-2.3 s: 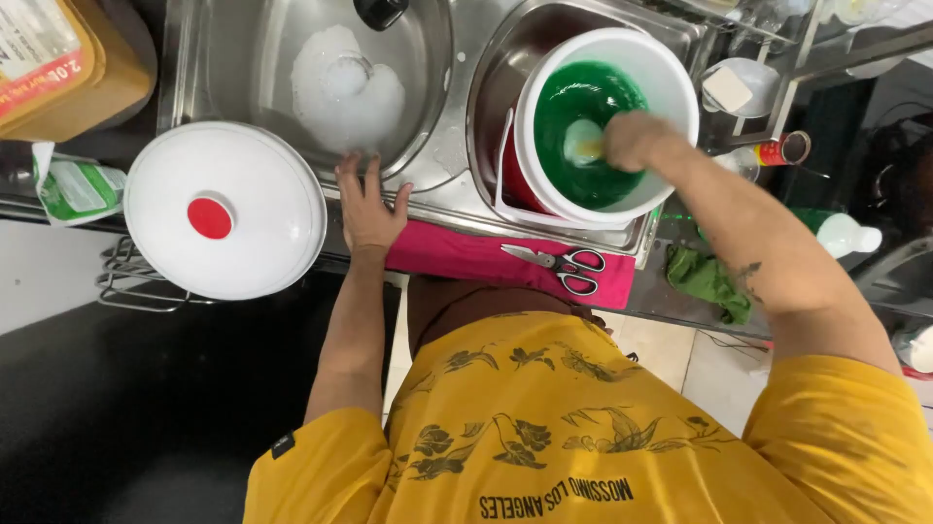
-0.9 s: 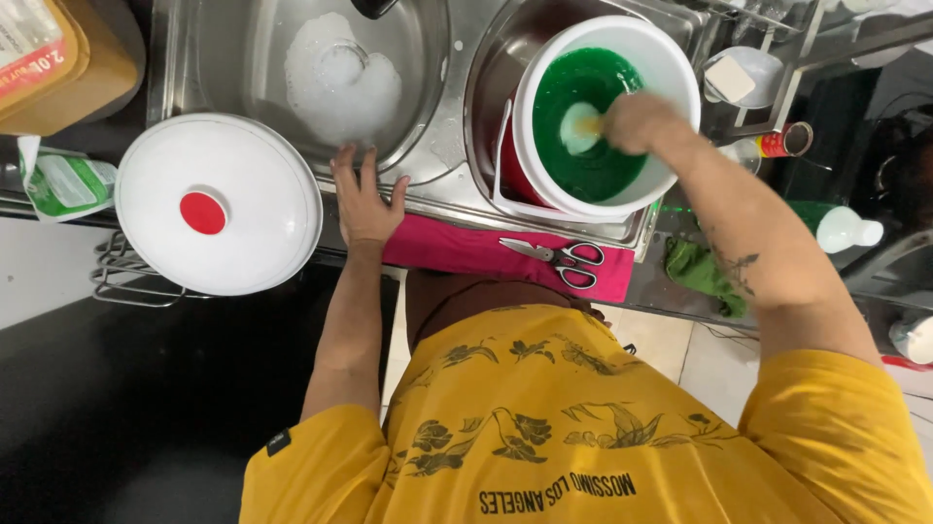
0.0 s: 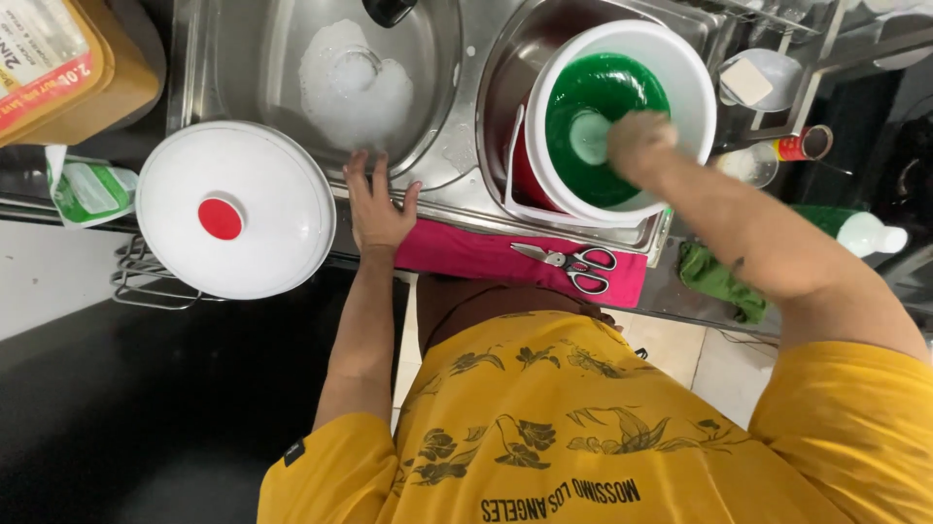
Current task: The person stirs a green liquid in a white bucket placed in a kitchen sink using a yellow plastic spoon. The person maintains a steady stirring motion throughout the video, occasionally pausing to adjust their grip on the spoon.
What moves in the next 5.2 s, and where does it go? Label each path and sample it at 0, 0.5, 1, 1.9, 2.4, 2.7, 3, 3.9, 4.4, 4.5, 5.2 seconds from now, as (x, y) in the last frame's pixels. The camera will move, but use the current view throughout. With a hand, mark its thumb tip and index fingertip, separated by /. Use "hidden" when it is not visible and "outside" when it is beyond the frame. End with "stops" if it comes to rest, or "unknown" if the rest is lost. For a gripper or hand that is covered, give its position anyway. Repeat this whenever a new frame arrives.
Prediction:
yellow plastic slotted spoon: (609, 123) (611, 118) (586, 151) (603, 127) hidden hidden hidden (594, 148) (592, 145) (592, 144) (625, 128)
right hand: (621, 146)/(625, 149) (637, 129)/(644, 136) (604, 153)/(610, 153) (627, 145)/(632, 152) (618, 179)/(623, 185) (619, 171)/(624, 179) (602, 163)/(611, 167) (614, 158)/(622, 157) (621, 189)/(625, 180) (618, 153)/(620, 153) (640, 143)/(651, 149)

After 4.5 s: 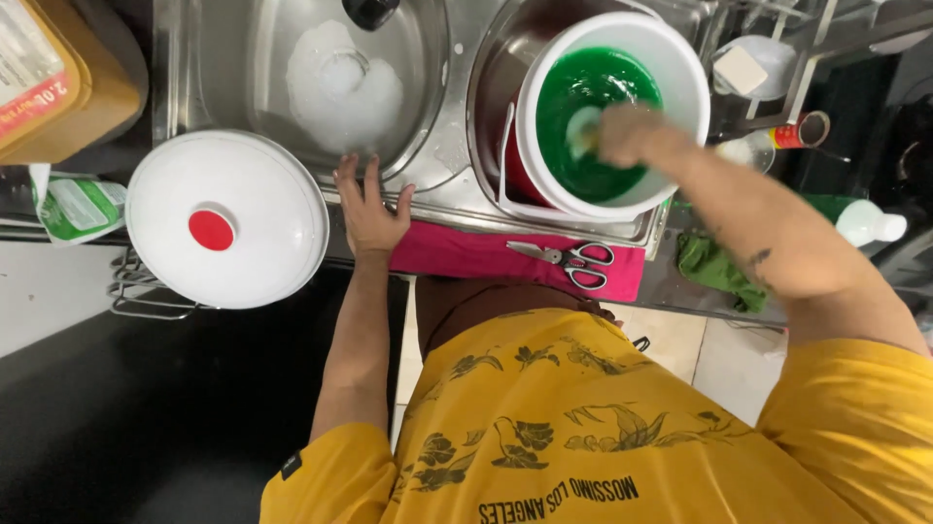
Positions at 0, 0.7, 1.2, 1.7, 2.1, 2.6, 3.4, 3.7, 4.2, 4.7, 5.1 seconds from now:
yellow plastic slotted spoon: (586, 140) (620, 122) (597, 122) (605, 121) (611, 121) (615, 112) (586, 145) (588, 145) (598, 132) (610, 119) (617, 121)
left hand: (414, 185)/(376, 158) (414, 186)/(374, 158) (409, 185)/(375, 157) (413, 185)/(374, 157) (414, 187)/(373, 159) (413, 186)/(371, 158) (410, 187)/(372, 158) (410, 187)/(373, 158) (410, 184)/(371, 156) (404, 183)/(368, 155) (393, 184)/(356, 155)
right hand: (613, 148)/(615, 148) (636, 137)/(646, 143) (623, 133)/(632, 141) (606, 181)/(612, 191) (640, 128)/(645, 136) (644, 127)/(656, 127) (622, 170)/(630, 171) (627, 156)/(630, 167) (603, 183)/(615, 191) (607, 168)/(613, 172) (610, 159)/(622, 163)

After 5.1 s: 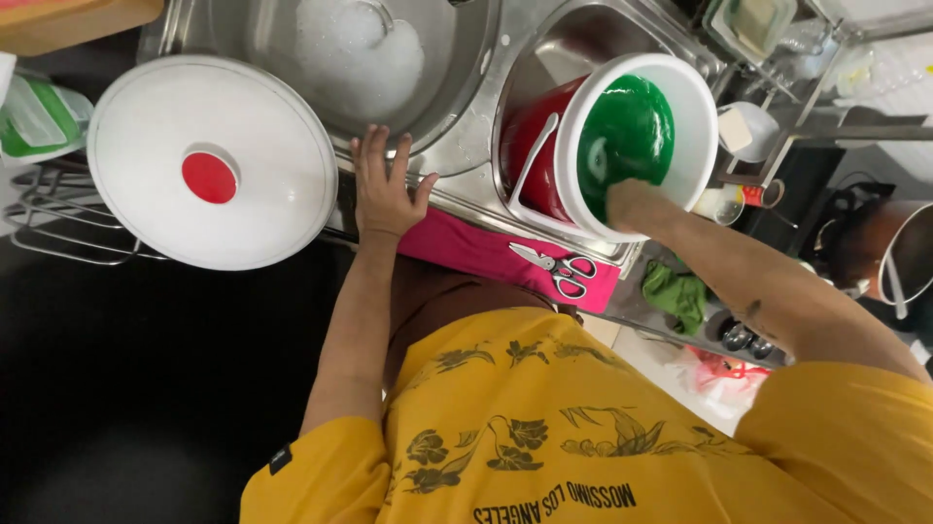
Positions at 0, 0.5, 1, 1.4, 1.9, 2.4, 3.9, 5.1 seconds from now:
yellow plastic slotted spoon: (637, 155) (634, 157) (614, 202) (612, 188) (647, 216) (652, 149) hidden hidden
left hand: (439, 173)/(407, 136) (427, 170)/(397, 132) (422, 176)/(391, 139) (437, 183)/(406, 144) (627, 213)/(601, 225) (643, 170)/(631, 169) (622, 110)/(609, 107) (633, 156)/(621, 157)
right hand: (626, 189)/(634, 195) (667, 192)/(672, 191) (627, 214)/(636, 214) (639, 207)/(645, 208) (661, 235)/(648, 228) (740, 281)/(735, 266) (714, 297)/(738, 294) (715, 297)/(737, 294)

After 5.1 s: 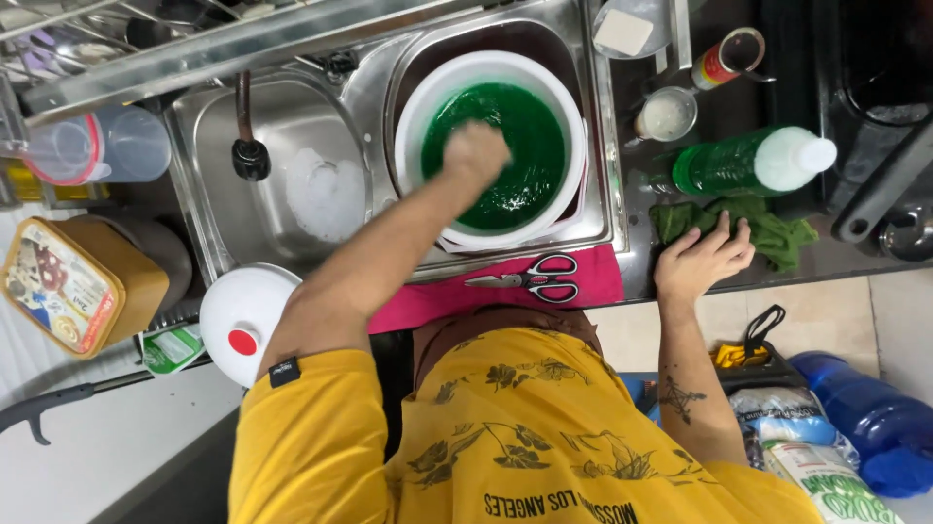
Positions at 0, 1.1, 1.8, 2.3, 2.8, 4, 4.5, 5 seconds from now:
left hand: (485, 159)/(482, 164) (485, 178)/(486, 184) (490, 176)/(492, 184) (435, 158)/(444, 146) (447, 118)/(441, 129) (452, 129)/(451, 133) (474, 142)/(472, 149) (479, 177)/(483, 181)

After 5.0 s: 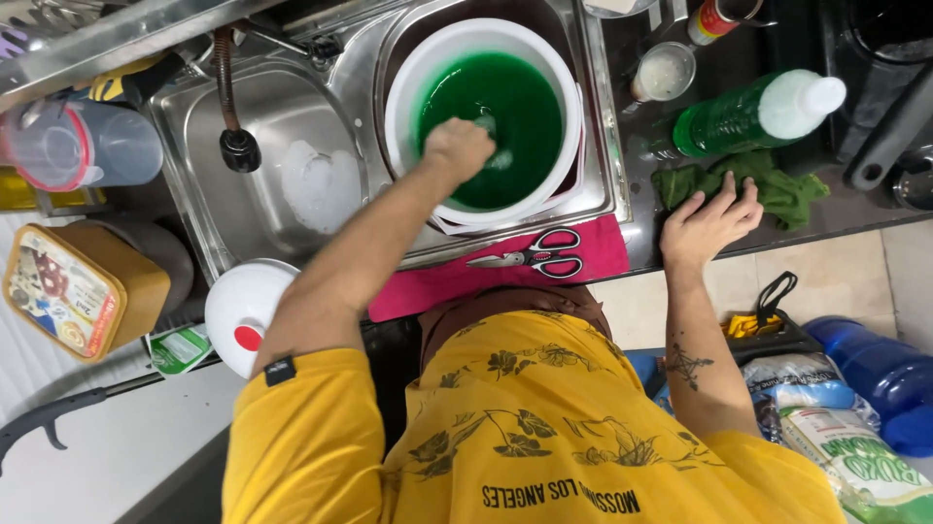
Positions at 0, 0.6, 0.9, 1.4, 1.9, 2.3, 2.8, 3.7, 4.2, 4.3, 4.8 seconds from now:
left hand: (473, 152)/(478, 157) (466, 115)/(462, 124) (437, 129)/(426, 116) (473, 158)/(475, 162) (424, 113)/(423, 111) (431, 119)/(417, 120) (489, 123)/(487, 123) (441, 122)/(444, 116) (459, 109)/(460, 109) (458, 151)/(460, 149) (426, 108)/(421, 112)

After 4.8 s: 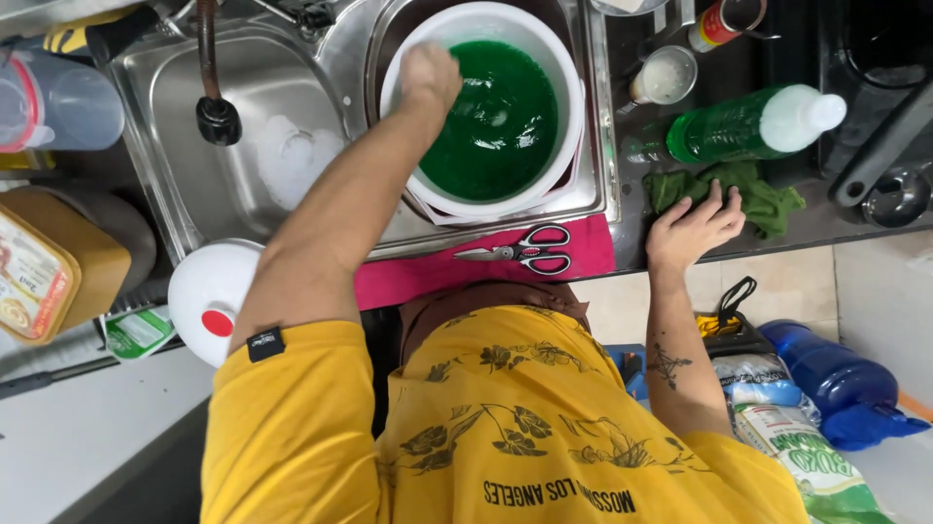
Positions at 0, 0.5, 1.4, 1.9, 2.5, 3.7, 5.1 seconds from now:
yellow plastic slotted spoon: hidden hidden (442, 155) (445, 150) (412, 103) (460, 134) (511, 138)
left hand: (427, 90)/(421, 94) (467, 110)/(468, 119) (425, 162)/(414, 168) (396, 161)/(378, 180) (355, 117)/(365, 118) (404, 159)/(390, 186) (338, 255)/(312, 242)
right hand: (693, 200)/(715, 183) (693, 200)/(714, 183) (685, 199)/(713, 180) (686, 199)/(714, 179) (693, 202)/(715, 184) (690, 206)/(711, 190) (533, 140)/(547, 142)

